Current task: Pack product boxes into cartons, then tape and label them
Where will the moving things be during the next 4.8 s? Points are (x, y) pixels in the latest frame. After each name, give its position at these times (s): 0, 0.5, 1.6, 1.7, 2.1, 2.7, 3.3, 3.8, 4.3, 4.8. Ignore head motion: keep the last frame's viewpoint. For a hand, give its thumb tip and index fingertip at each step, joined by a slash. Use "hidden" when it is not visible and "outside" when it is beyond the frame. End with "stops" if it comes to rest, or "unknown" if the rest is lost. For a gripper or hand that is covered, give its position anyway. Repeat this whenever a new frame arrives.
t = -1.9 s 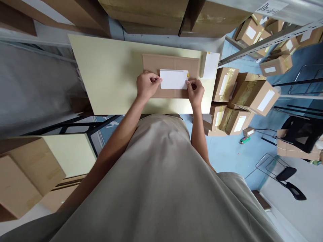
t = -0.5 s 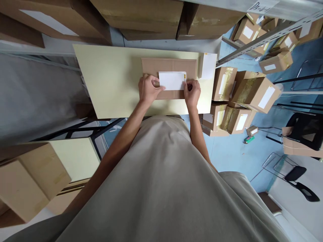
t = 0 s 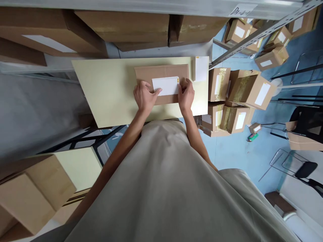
white shipping label: (166, 86) (165, 85) (167, 87) (167, 87) hidden hidden (233, 136) (228, 134) stops
small sealed brown carton: (163, 84) (163, 84) (163, 84) (163, 84) (175, 115) (195, 143) (228, 137) (225, 133) stops
left hand: (159, 88)/(152, 86) (169, 97)/(163, 82) (161, 114)/(143, 97) unknown
right hand: (178, 83)/(178, 78) (166, 93)/(168, 80) (191, 99)/(191, 91) (191, 100)/(188, 94) (205, 126)/(201, 113) (217, 156)/(215, 149) (247, 148)/(243, 144) (231, 143)/(228, 139) (203, 147)/(202, 145) (148, 178)/(148, 176)

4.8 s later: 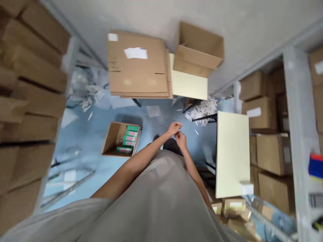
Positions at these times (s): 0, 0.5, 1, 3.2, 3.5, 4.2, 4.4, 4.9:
green and pink product box: (132, 128) (132, 128) (132, 128) (143, 131) (172, 125) (237, 138) (242, 142) (250, 149)
left hand: (181, 125)/(182, 125) (138, 126)/(138, 123) (124, 147)/(125, 145) (123, 134)/(121, 136) (164, 131)/(161, 129) unknown
right hand: (175, 134)/(173, 133) (145, 124)/(142, 126) (125, 136)/(124, 136) (147, 127)/(150, 125) (180, 123)/(182, 123) (263, 142)/(268, 141) (272, 153)/(276, 152) (272, 161)/(273, 164)

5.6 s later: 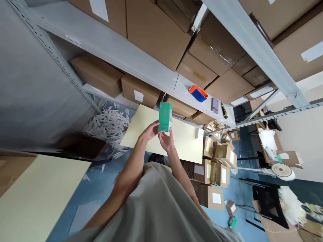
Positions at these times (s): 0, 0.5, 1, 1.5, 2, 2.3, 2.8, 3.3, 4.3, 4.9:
green and pink product box: (165, 117) (165, 118) (162, 118) (159, 120) (150, 121) (153, 122) (157, 124) (159, 124) (149, 130) (143, 119)
left hand: (160, 123)/(163, 121) (163, 124)/(159, 119) (160, 122)/(159, 121) (157, 131)/(154, 130) (149, 135)/(141, 129) (148, 131)/(143, 129) (151, 134)/(148, 129) (153, 134)/(149, 131) (143, 128)/(144, 127) (135, 125)/(134, 125)
right hand: (169, 125)/(164, 130) (161, 129)/(169, 127) (162, 129)/(167, 128) (160, 129)/(163, 129) (158, 116)/(162, 112) (160, 118)/(163, 114) (163, 119)/(166, 113) (165, 116)/(166, 114) (151, 129)/(148, 125) (147, 111)/(146, 111)

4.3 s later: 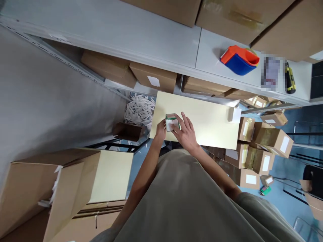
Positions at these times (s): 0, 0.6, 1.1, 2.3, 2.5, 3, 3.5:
green and pink product box: (172, 124) (164, 107) stops
brown carton with handwriting: hidden hidden hidden outside outside outside (155, 176)
left hand: (166, 120)/(166, 119) (158, 117)/(157, 117) (127, 169)/(125, 170) outside outside outside (128, 210)/(129, 183)
right hand: (173, 130)/(169, 125) (166, 97)/(166, 97) (148, 127)/(149, 121) (106, 238)/(111, 231) outside outside/(81, 227) (207, 157)/(206, 144)

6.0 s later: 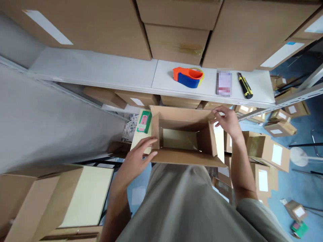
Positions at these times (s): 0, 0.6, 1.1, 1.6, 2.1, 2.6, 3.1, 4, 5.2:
orange and blue tape dispenser: (188, 77) (188, 77) (188, 77) (188, 77) (188, 77) (187, 75) (182, 109) (170, 139) (183, 132)
left hand: (157, 152)/(157, 141) (163, 141)/(159, 138) (159, 132)/(157, 129) (159, 131)/(157, 124) (175, 106)/(175, 93) (178, 102)/(180, 93) (175, 131)/(173, 125) (158, 143)/(155, 133) (136, 128)/(137, 133)
right hand: (210, 111)/(210, 113) (216, 121)/(210, 123) (210, 132)/(212, 127) (205, 133)/(203, 133) (195, 97)/(200, 84) (185, 83)/(190, 75) (180, 121)/(180, 114) (175, 153)/(179, 143) (178, 139)/(195, 140)

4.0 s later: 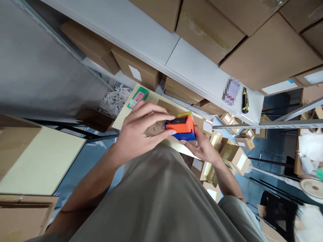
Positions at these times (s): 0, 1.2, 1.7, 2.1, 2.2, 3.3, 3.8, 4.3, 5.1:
brown carton with handwriting: (174, 121) (174, 121) (174, 121) (173, 124) (173, 125) (184, 128) (186, 129) stops
orange and blue tape dispenser: (182, 128) (187, 122) (182, 122) (183, 123) (184, 122) (211, 132) (219, 135) (221, 76) (205, 74)
left hand: (175, 129)/(173, 118) (140, 104)/(137, 109) (149, 111)/(147, 117) (155, 116)/(153, 100) (167, 127)/(165, 101) (169, 132)/(173, 106) (171, 131)/(176, 107) (211, 109)/(224, 88) (200, 106)/(200, 84)
right hand: (180, 142)/(184, 133) (187, 130)/(198, 135) (181, 128)/(195, 131) (181, 127)/(193, 134) (181, 128)/(193, 134) unknown

